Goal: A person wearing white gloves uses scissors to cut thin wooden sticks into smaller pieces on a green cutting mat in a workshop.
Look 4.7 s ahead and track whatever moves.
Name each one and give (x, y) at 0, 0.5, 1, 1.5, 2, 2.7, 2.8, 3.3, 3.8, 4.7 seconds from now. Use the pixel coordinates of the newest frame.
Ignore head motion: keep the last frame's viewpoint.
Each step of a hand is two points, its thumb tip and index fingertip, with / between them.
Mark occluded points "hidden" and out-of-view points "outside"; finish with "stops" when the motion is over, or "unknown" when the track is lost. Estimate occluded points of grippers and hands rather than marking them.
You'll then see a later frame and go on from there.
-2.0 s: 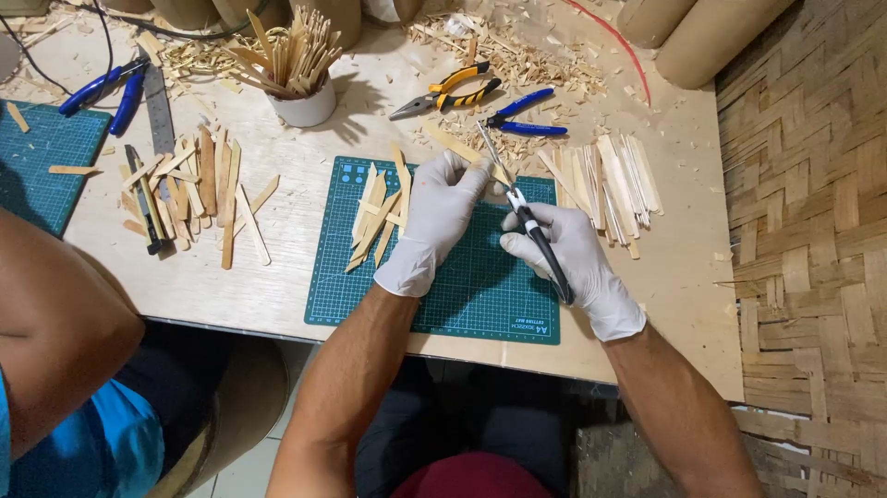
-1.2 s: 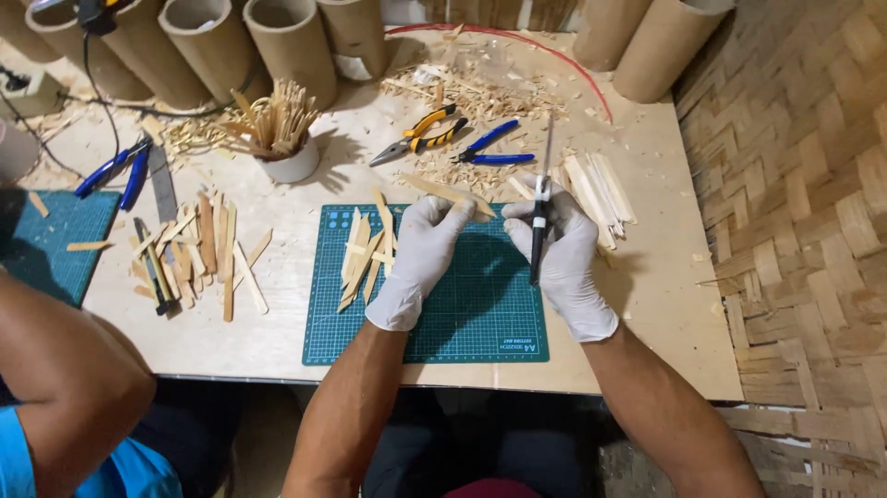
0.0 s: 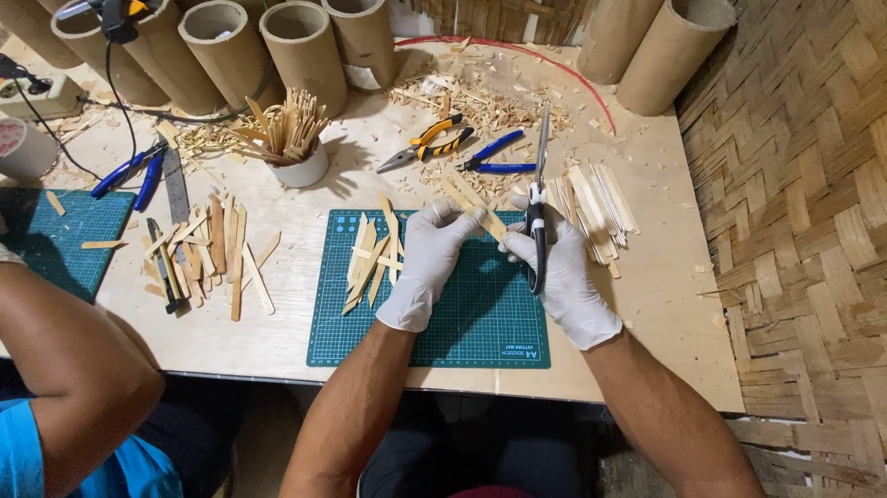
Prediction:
black and white scissors: (536, 208) (581, 191) (588, 185) (558, 205) (612, 174) (607, 169) (593, 168) (551, 190) (546, 195) (529, 202)
flat wooden craft stick: (468, 208) (436, 207) (391, 226) stops
pointed wooden template stick: (478, 206) (526, 175) (531, 172) (512, 187) (503, 187) (515, 200) (517, 201) (512, 198) (514, 201) hidden
flat wooden craft stick: hidden hidden hidden hidden (584, 206) (571, 163) (557, 158) (518, 183) (513, 187) hidden
left hand: (494, 207)/(483, 215) (460, 212)/(437, 205) (370, 250)/(350, 235) (530, 190)/(523, 197) (508, 188)/(506, 185) (522, 202)/(517, 201) (523, 203)/(518, 197) (522, 201)/(514, 188) (528, 202)/(519, 185) (521, 212)/(519, 204)
right hand: (500, 236)/(515, 199) (536, 209)/(557, 180) (541, 211)/(562, 177) (525, 225)/(537, 191) (609, 190)/(616, 176) (574, 205)/(585, 172) (559, 203)/(574, 163) (523, 213)/(536, 174) (520, 218)/(536, 182) (523, 217)/(542, 172)

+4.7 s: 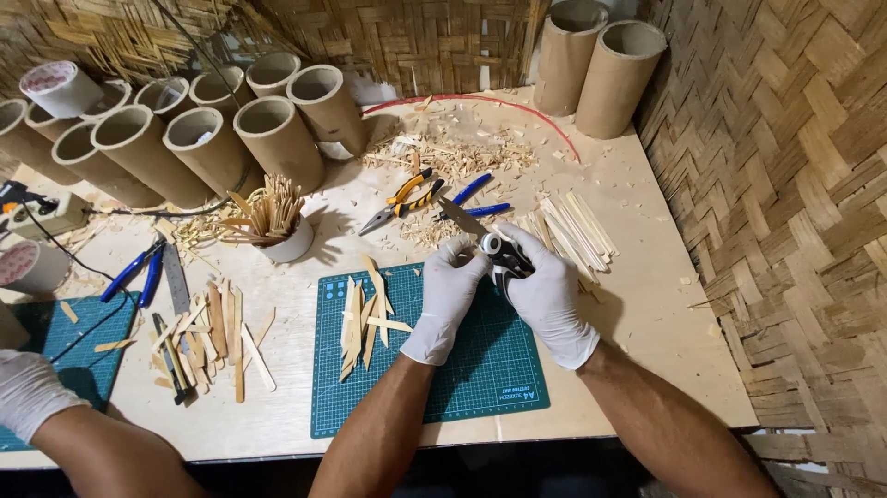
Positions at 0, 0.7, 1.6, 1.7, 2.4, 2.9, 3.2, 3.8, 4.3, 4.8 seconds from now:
black and white scissors: (496, 249) (504, 246) (506, 243) (531, 234) (518, 250) (536, 227) (524, 234) (532, 233) (523, 235) (521, 240)
left hand: (493, 257)/(490, 250) (489, 252)/(486, 237) (490, 248)/(485, 235) (471, 244)/(467, 233) (458, 240)/(457, 227) (479, 250)/(474, 234) (488, 255)/(485, 240) (494, 244)/(497, 235) (473, 251)/(475, 238) (466, 246)/(466, 232)
right hand: (493, 264)/(503, 220) (491, 263)/(500, 213) (486, 262)/(505, 213) (500, 250)/(521, 207) (492, 257)/(516, 210) (492, 257)/(509, 217) (482, 268)/(496, 220) (495, 260)/(509, 225) (483, 268)/(497, 226) (483, 267)/(495, 230)

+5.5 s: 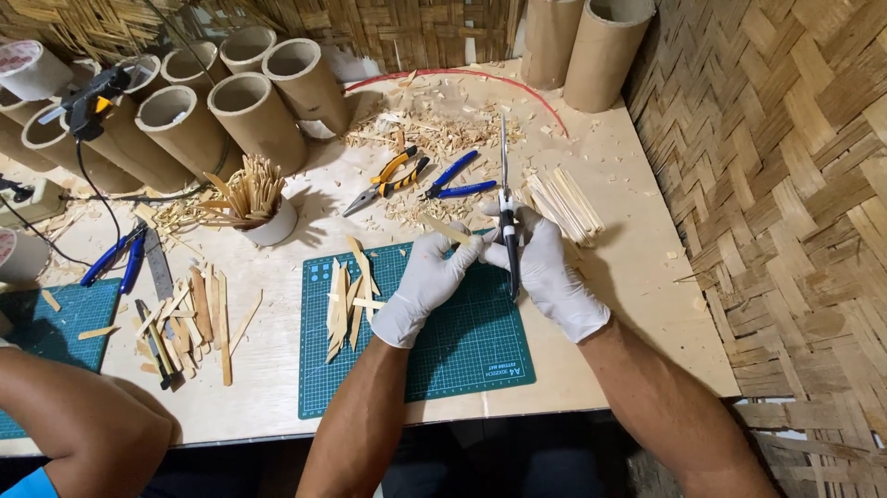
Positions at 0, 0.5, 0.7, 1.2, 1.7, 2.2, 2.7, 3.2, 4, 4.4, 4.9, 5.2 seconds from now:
black and white scissors: (507, 216) (505, 219) (510, 213) (487, 245) (467, 254) (472, 257) (473, 259) (470, 257) (472, 256) (471, 257) (464, 252) (465, 248)
pointed wooden template stick: (452, 232) (436, 230) (445, 233) (405, 222) (379, 211) (385, 213) (386, 215) (383, 215) (395, 216) (396, 216) (393, 218) (386, 216)
flat wooden craft stick: (450, 231) (435, 229) (444, 232) (405, 222) (379, 211) (385, 213) (386, 215) (383, 215) (395, 216) (396, 216) (393, 218) (386, 216)
left hand: (490, 236)/(483, 257) (458, 221)/(467, 261) (460, 226)/(465, 264) (420, 203)/(435, 240) (390, 196)/(408, 228) (403, 197)/(418, 232) (408, 199)/(423, 234) (414, 196)/(429, 232) (426, 201)/(438, 234) (425, 199)/(435, 225) (422, 197)/(436, 229) (417, 198)/(432, 216)
right hand: (476, 247)/(491, 206) (473, 243)/(473, 216) (478, 232)/(478, 209) (470, 268)/(463, 255) (463, 290)/(451, 266) (463, 290)/(452, 266) (463, 293)/(454, 268) (464, 298)/(458, 275) (463, 290)/(456, 275) (463, 295)/(460, 282) (444, 291)/(448, 250) (452, 280)/(447, 260)

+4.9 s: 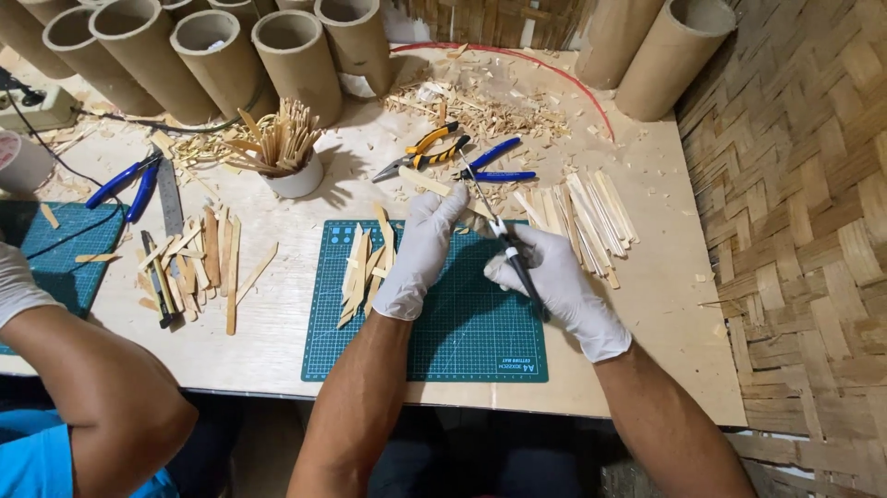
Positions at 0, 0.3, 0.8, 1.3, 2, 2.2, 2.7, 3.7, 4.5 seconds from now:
black and white scissors: (504, 239) (507, 236) (558, 210) (559, 206) (565, 203) (580, 202) (563, 212) (591, 201) (563, 206)
pointed wooden template stick: (446, 191) (438, 187) (479, 210) (499, 213) (489, 208) (520, 222) (529, 238) (515, 227) (497, 221)
flat wooden craft stick: (446, 191) (438, 187) (479, 210) (499, 213) (489, 208) (520, 222) (529, 238) (515, 227) (497, 221)
left hand: (483, 174)/(488, 210) (475, 174)/(485, 195) (506, 211)/(508, 249) (525, 227)/(519, 229) (497, 194)/(509, 203) (528, 229)/(529, 246) (532, 243)/(532, 255) (545, 223)/(538, 245) (530, 220)/(520, 249)
right hand: (478, 275)/(487, 234) (490, 265)/(484, 244) (513, 228)/(531, 192) (519, 233)/(538, 204) (524, 224)/(548, 194) (535, 222)/(563, 174) (534, 232)/(553, 182) (546, 215)/(559, 203) (523, 239)/(534, 200)

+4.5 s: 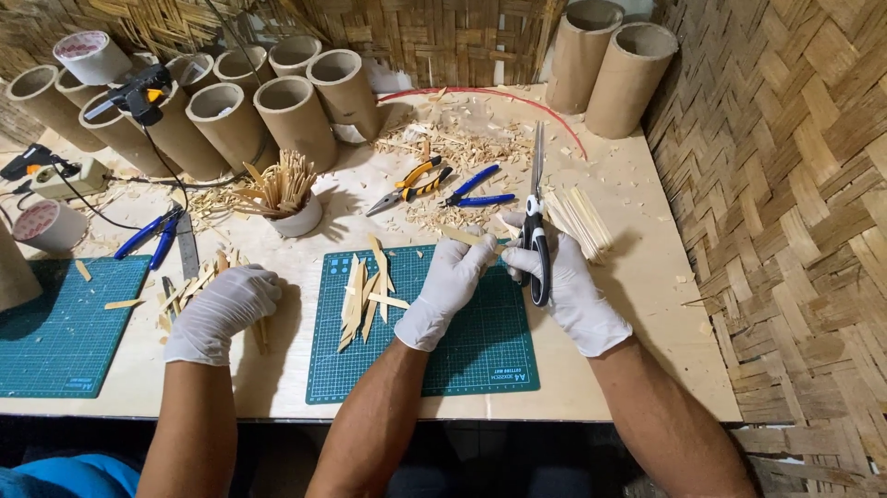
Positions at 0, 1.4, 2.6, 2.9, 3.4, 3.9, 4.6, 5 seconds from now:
black and white scissors: (534, 221) (480, 260) (482, 266) (482, 266) (483, 264) (482, 262) (526, 230) (532, 218)
pointed wooden template stick: (474, 241) (412, 212) (415, 213) (416, 214) (425, 217) (428, 216) (462, 230) (478, 224)
flat wooden craft stick: (474, 241) (403, 213) (408, 214) (410, 214) (420, 217) (425, 216) (461, 228) (474, 223)
left hand: (503, 236)/(497, 264) (415, 200)/(429, 227) (421, 203)/(437, 226) (424, 204)/(438, 227) (436, 208)/(448, 232) (436, 208)/(448, 232) (478, 228)/(488, 254) (496, 231)/(496, 228)
right hand: (499, 254)/(508, 218) (470, 290)/(465, 270) (472, 302)/(469, 285) (472, 302)/(469, 285) (471, 295)/(470, 286) (463, 291)/(469, 275) (486, 254)/(504, 213) (497, 250)/(508, 222)

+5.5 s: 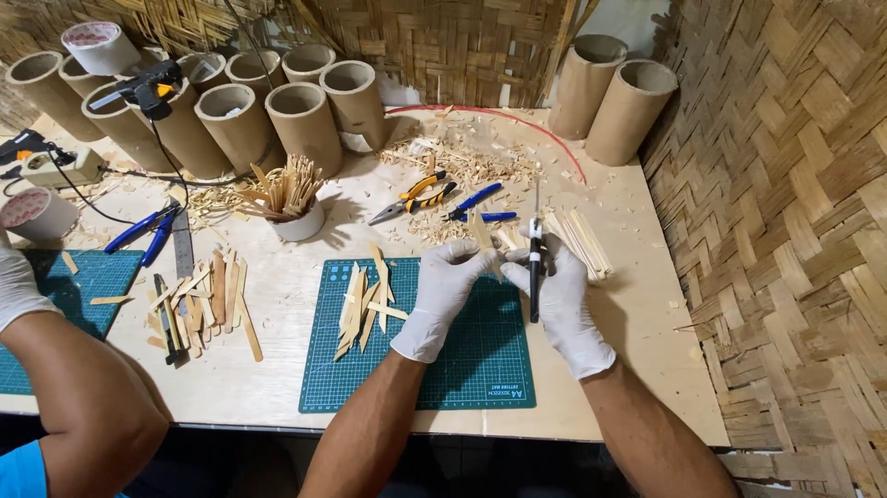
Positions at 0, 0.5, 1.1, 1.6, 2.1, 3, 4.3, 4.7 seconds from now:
black and white scissors: (535, 242) (533, 243) (560, 234) (544, 247) (521, 262) (506, 277) (491, 336) (491, 336)
pointed wooden template stick: (484, 238) (496, 242) (524, 234) (500, 237) (446, 218) (427, 235) (477, 280) (465, 281)
flat wooden craft stick: (480, 239) (483, 245) (455, 267) (392, 283) stops
left hand: (505, 251)/(493, 256) (501, 250)/(496, 249) (463, 269)/(451, 253) (438, 279)/(428, 264) (458, 222)/(464, 226) (458, 226)/(458, 220) (502, 296)/(515, 223) (507, 313)/(511, 217)
right hand: (499, 266)/(521, 230) (502, 268)/(517, 233) (518, 256)/(532, 231) (504, 270)/(511, 238) (491, 279)/(497, 250) (489, 298)/(493, 273) (472, 317)/(475, 238) (457, 329)/(473, 221)

